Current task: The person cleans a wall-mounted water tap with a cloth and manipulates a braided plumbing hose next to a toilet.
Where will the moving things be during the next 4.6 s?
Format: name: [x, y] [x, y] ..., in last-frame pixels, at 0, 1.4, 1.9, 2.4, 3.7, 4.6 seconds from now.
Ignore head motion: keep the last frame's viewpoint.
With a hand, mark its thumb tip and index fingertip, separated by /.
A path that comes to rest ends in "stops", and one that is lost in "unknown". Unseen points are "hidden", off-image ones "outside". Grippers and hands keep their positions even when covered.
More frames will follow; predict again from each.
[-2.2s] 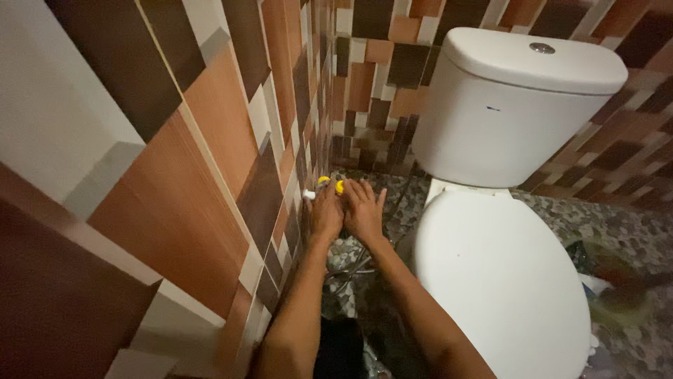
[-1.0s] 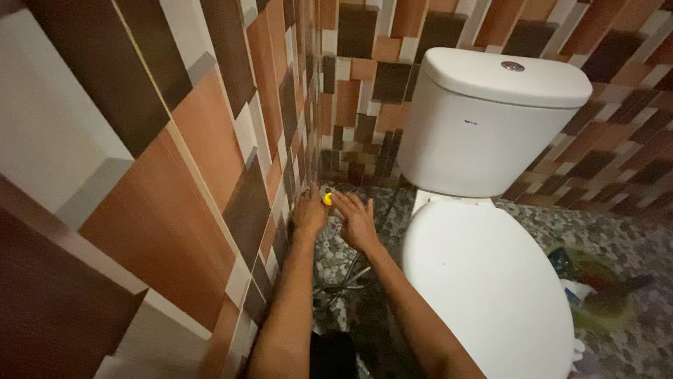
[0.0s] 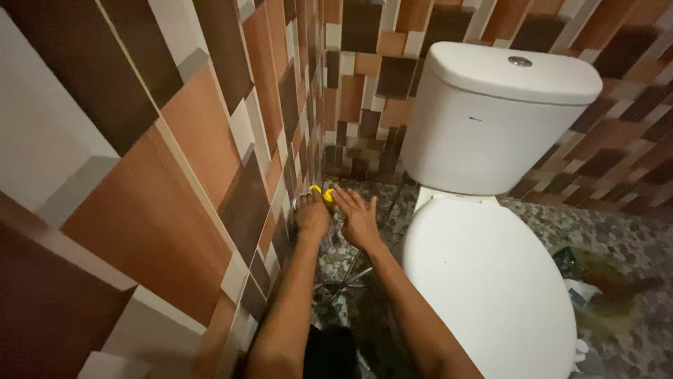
grey striped cloth: [328, 236] [333, 231] [334, 231] [317, 206] [318, 205] [329, 217]
left hand: [320, 204]/[312, 188] [320, 202]/[314, 193] [321, 211]/[311, 191] [322, 211]/[307, 200] [315, 198]/[298, 187] [319, 225]/[305, 206]
right hand: [353, 217]/[335, 193] [351, 219]/[336, 191] [348, 216]/[335, 192] [350, 220]/[336, 191] [316, 226]/[323, 200] [329, 234]/[324, 217]

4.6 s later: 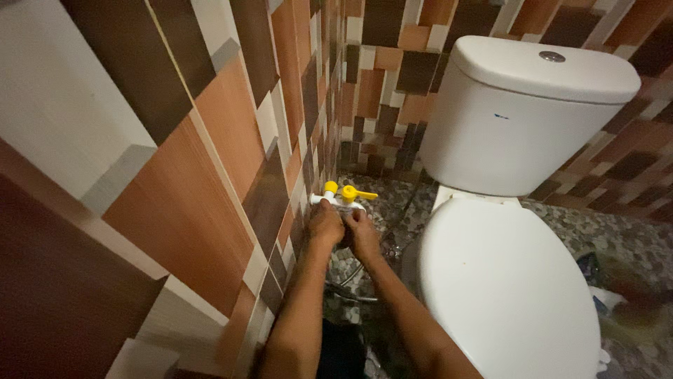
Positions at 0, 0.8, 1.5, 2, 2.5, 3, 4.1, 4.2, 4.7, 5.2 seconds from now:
grey striped cloth: [346, 215] [359, 207] [364, 210] [359, 199] [368, 191] [365, 189] [371, 204] [391, 204] [358, 192] [370, 198]
left hand: [336, 223]/[322, 203] [354, 220]/[330, 200] [358, 205]/[339, 187] [357, 187]/[349, 193] [352, 201]/[349, 189] [353, 193]/[347, 185] [347, 187]/[345, 192] [347, 188]/[346, 191] [349, 195]/[348, 192] [347, 188]/[343, 192]
right hand: [346, 232]/[342, 215] [359, 223]/[365, 204] [363, 217]/[368, 204] [363, 216]/[365, 209] [374, 202]/[377, 192] [370, 205]/[371, 187] [379, 209]/[377, 189] [395, 202]/[394, 184] [367, 200]/[354, 187] [370, 198]/[375, 182]

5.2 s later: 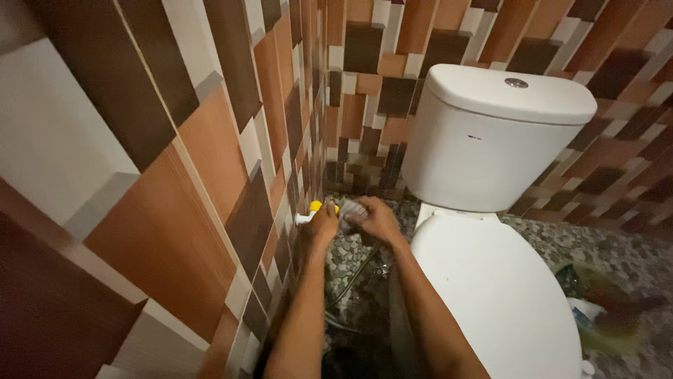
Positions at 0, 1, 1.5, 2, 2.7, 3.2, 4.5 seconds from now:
grey striped cloth: [352, 214] [374, 193] [340, 210] [353, 217] [340, 213] [356, 217] [334, 273]
left hand: [330, 205]/[327, 210] [345, 187]/[337, 195] [328, 200]/[332, 205] [332, 203]/[336, 203] [329, 203]/[328, 205] [331, 201]/[330, 204] [312, 232]/[300, 227]
right hand: [351, 214]/[356, 198] [412, 175]/[410, 195] [343, 222]/[343, 203] [354, 221]/[358, 211] [340, 219]/[343, 207] [358, 217]/[365, 205] [331, 258]/[338, 255]

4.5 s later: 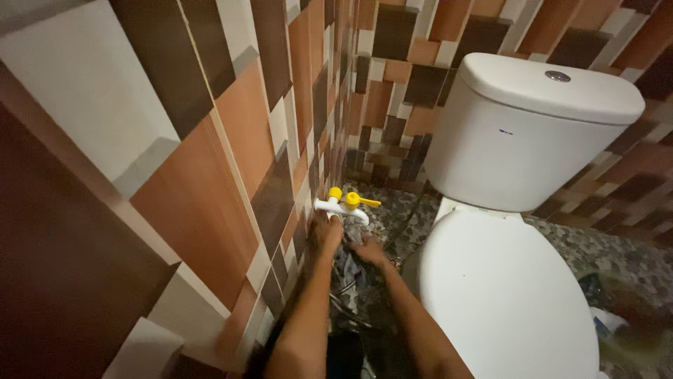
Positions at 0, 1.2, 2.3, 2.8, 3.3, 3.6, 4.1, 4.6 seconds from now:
grey striped cloth: [350, 258] [353, 277] [401, 236] [427, 269] [402, 257] [402, 252] [383, 206] [391, 216]
braided metal hose: [343, 307] [364, 313] [392, 332] [401, 311] [396, 199] [384, 203] [381, 215] [381, 222]
left hand: [332, 216]/[321, 210] [351, 243]/[340, 237] [386, 241]/[389, 243] [375, 215]/[377, 221] [366, 194]/[374, 204] [377, 209]/[378, 212] [374, 208]/[382, 210] [381, 208]/[380, 232]
right hand: [348, 243]/[355, 241] [343, 267]/[346, 245] [400, 220]/[403, 223] [414, 264]/[406, 227] [399, 224]/[397, 228] [403, 222]/[402, 217] [383, 211]/[383, 193] [390, 212]/[393, 201]

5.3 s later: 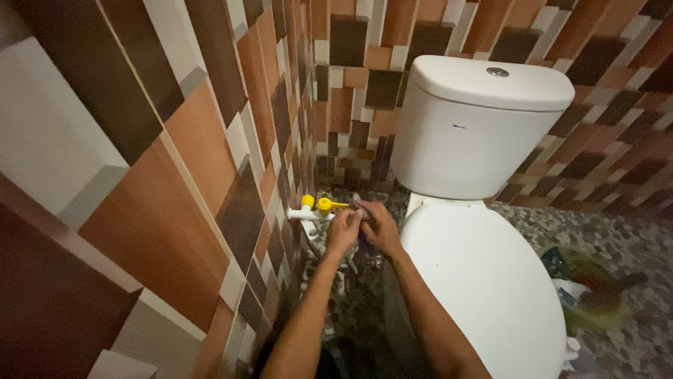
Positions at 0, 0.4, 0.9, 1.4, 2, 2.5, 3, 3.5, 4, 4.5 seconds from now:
grey striped cloth: [363, 214] [368, 218] [363, 216] [362, 225] [372, 207] [364, 223] [363, 242] [356, 228] [334, 248] [321, 244]
braided metal hose: [355, 219] [359, 211] [356, 218] [353, 204] [346, 205] [354, 212] [353, 216] [344, 220] [322, 265] [322, 278]
left hand: [359, 213]/[356, 218] [355, 209]/[357, 214] [359, 211]/[357, 221] [341, 199]/[350, 213] [333, 200]/[347, 205] [351, 204]/[359, 202] [353, 202]/[355, 199] [346, 209]/[342, 216] [312, 229]/[304, 228] [310, 241]/[304, 234]
right hand: [363, 221]/[361, 201] [363, 222]/[369, 209] [363, 227]/[363, 205] [357, 220]/[362, 203] [381, 204]/[382, 194] [361, 215]/[366, 198] [367, 209]/[360, 209] [358, 219]/[351, 212] [333, 225]/[342, 218] [316, 240]/[318, 225]

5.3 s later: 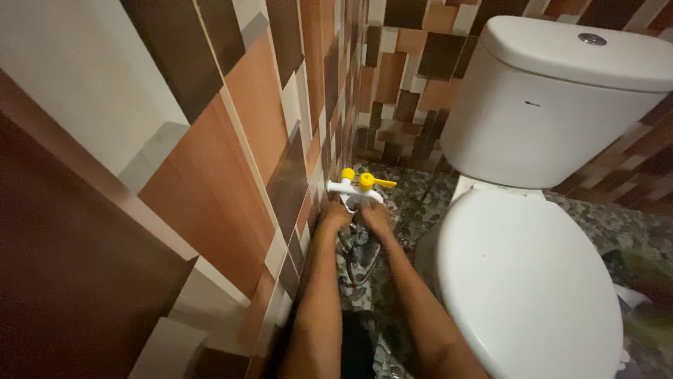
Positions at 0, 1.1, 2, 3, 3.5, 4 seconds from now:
grey striped cloth: [363, 240] [364, 240] [339, 195] [372, 211] [370, 211] [361, 233]
braided metal hose: [350, 258] [353, 258] [352, 255] [357, 241] [358, 245] [352, 240]
right hand: [361, 201]/[359, 202] [355, 203]/[360, 209] [347, 197]/[347, 192] [373, 208]/[381, 203] [371, 219]/[373, 210] [356, 221]/[360, 215]

